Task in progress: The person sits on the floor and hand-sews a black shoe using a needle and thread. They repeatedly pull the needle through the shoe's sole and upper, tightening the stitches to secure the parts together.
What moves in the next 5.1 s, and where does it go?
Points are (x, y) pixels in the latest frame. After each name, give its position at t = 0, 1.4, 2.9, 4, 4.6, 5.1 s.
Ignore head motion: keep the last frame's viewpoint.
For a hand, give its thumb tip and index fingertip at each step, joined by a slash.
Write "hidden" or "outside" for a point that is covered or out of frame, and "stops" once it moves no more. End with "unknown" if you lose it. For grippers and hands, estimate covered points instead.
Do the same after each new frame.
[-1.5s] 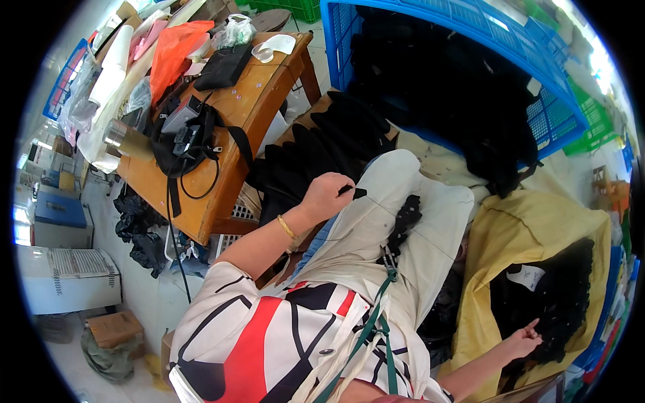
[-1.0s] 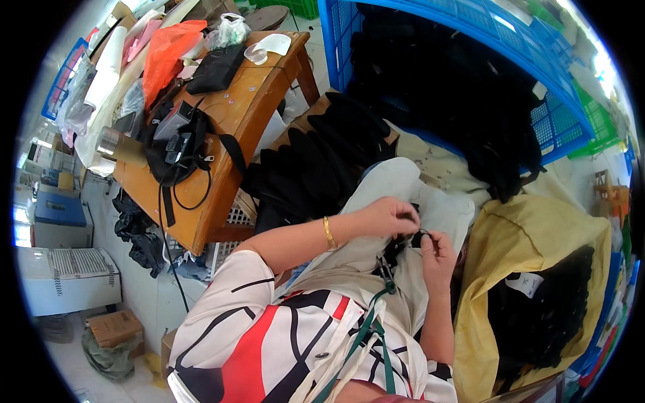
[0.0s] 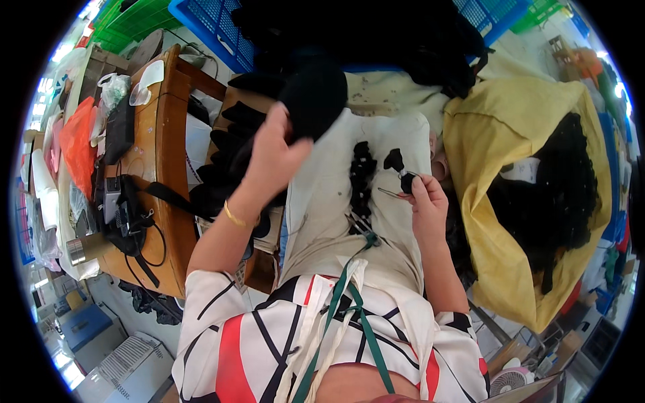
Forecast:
black cloth shoe: (307, 103) (333, 201) (314, 187) (370, 180) (363, 198) (364, 196)
small black bow with rhinestone: (408, 182) hidden hidden hidden (356, 195) (357, 201)
sewing needle with black thread: (408, 173) (349, 205) (368, 201) (545, 252) (538, 263) (540, 269)
left hand: (308, 140)/(298, 114) (341, 202)/(339, 208) (359, 208)/(355, 202) (374, 201)/(354, 198) (346, 191)/(345, 187) (363, 209)/(356, 200)
right hand: (416, 180)/(411, 178) (358, 214)/(355, 213) (369, 199)/(372, 199) (549, 251)/(548, 251) (543, 260)/(538, 262) (545, 269)/(541, 266)

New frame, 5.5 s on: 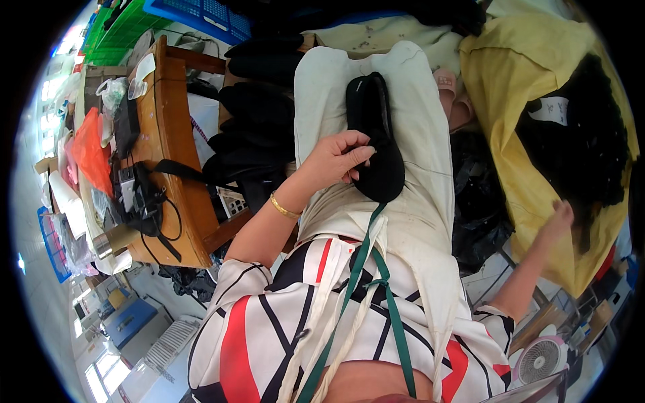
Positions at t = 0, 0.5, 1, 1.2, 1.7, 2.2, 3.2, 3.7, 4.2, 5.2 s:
black cloth shoe: (375, 136) (370, 133) (369, 133) (370, 132) (369, 132) (369, 132) (369, 132) (371, 136) (371, 136) (360, 140)
small black bow with rhinestone: (370, 151) (371, 154) (371, 154) (371, 154) (386, 156) (389, 159) (375, 166) (378, 174) (372, 160) (361, 175)
sewing needle with black thread: (560, 204) (377, 155) (375, 154) (375, 154) (387, 166) (392, 166) (378, 162) (596, 130) (626, 193) (368, 171)
left hand: (369, 151)/(371, 154) (362, 146)/(369, 151) (363, 148)/(369, 150) (365, 149)/(370, 149) (380, 165)/(378, 160) (381, 164)/(381, 158) (382, 174)/(383, 166) (381, 181)/(382, 172) (374, 165)/(375, 158) (351, 193)/(359, 180)
right hand: (563, 203)/(564, 202) (388, 163)/(383, 159) (387, 166)/(379, 160) (388, 165)/(380, 159) (389, 168)/(388, 172) (396, 171)/(392, 170) (380, 165)/(385, 159) (612, 134)/(610, 140) unknown

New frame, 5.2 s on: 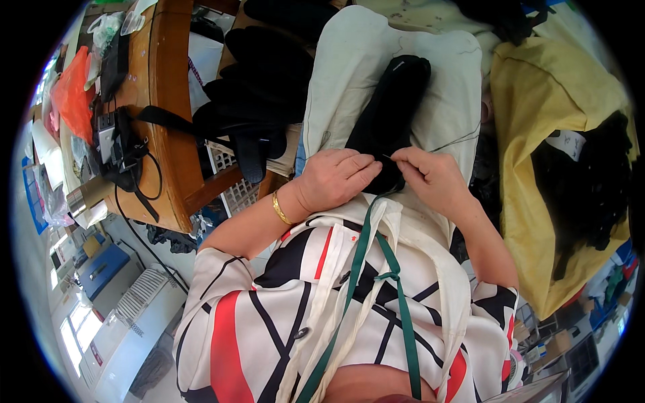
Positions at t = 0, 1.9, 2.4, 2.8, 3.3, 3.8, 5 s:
sewing needle with black thread: (388, 156) hidden (386, 151) (384, 159) (382, 158) (379, 156) (593, 92)
left hand: (365, 177)/(378, 165) (373, 164)/(376, 157) (370, 161)/(370, 150) (367, 162)/(369, 153) (369, 159)/(366, 154) (364, 162)/(365, 151) (367, 165)/(372, 155)

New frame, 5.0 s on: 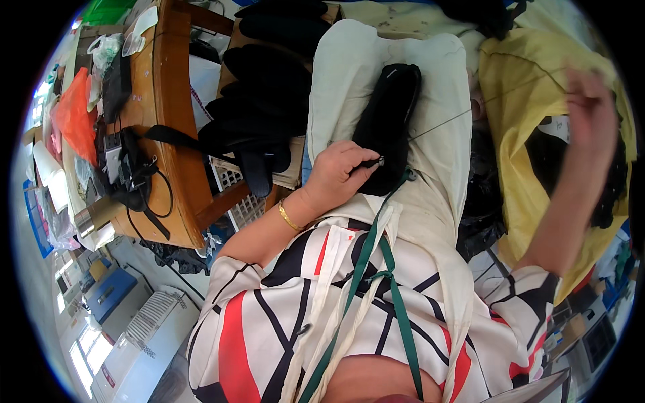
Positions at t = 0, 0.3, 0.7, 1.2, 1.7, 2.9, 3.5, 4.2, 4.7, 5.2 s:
black cloth shoe: (387, 127) (386, 128) (385, 123) (383, 125) (375, 97) (360, 121) stops
small black bow with rhinestone: (379, 161) (378, 161) (377, 157) (376, 156) hidden (343, 93) (339, 93) hidden hidden (332, 85)
sewing needle with black thread: (570, 71) (482, 90) (378, 128) (381, 109) (431, 159) hidden hidden (367, 90) (416, 119) (378, 94)
left hand: (369, 169)/(374, 158) (370, 166)/(374, 158) (367, 160)/(371, 151) (369, 158)/(366, 148) (339, 135)/(325, 124) (338, 101)/(330, 96) (337, 99)/(333, 82) (337, 100)/(333, 89) (351, 94)/(330, 91) (335, 84)/(324, 83)

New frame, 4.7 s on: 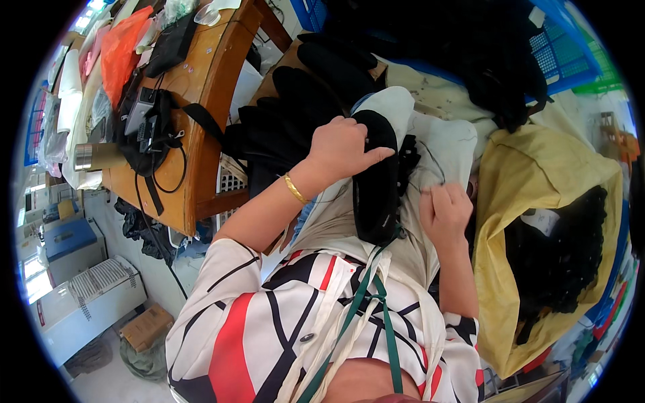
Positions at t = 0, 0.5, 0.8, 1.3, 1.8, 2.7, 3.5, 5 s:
sewing needle with black thread: (423, 188) (400, 159) (371, 148) (369, 149) (368, 145) (368, 146) (369, 148) (368, 134)
left hand: (376, 151)/(360, 142) (366, 137)/(356, 133) (360, 138)/(357, 141) (361, 139)/(357, 142) (364, 137)/(361, 141) (359, 136)/(358, 141) (361, 136)/(359, 141) (366, 139)/(363, 141)
right hand: (429, 192)/(430, 194) (408, 168)/(402, 166) (377, 161)/(376, 160) (377, 158)/(374, 154) (374, 152)/(377, 151) (373, 154)/(375, 153) (375, 155)/(375, 151) (377, 138)/(380, 139)

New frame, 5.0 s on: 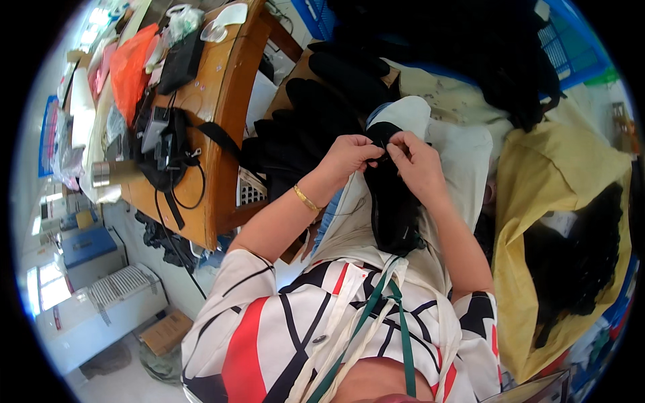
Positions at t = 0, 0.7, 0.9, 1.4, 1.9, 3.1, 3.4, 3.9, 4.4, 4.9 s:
black cloth shoe: (392, 189) (396, 194) (393, 194) (394, 195) (390, 190) (394, 192) (394, 193) (393, 179) (393, 221) (393, 221)
small black bow with rhinestone: (382, 152) (379, 148) (378, 146) (375, 152) (371, 157) (388, 153) (394, 161) (405, 173) (415, 186) hidden
sewing needle with black thread: (384, 145) (384, 142) (400, 120) (379, 143) (511, 149) (402, 146) (406, 166) (443, 159) (467, 193) (498, 261)
left hand: (382, 150)/(379, 152) (383, 153)/(381, 154) (381, 153)/(381, 154) (376, 153)/(380, 153) (374, 165)/(372, 149) (385, 162)/(387, 144) (382, 161)/(389, 147) (415, 151)/(429, 144) (418, 191)/(425, 183) (418, 201)/(411, 200)
right hand: (393, 149)/(395, 149) (390, 140)/(392, 140) (391, 122)/(391, 121) (385, 135)/(388, 136) (523, 148)/(526, 154) (425, 129)/(411, 138) (420, 162)/(416, 177) (455, 168)/(441, 179) (461, 202)/(464, 195) (497, 265)/(497, 261)

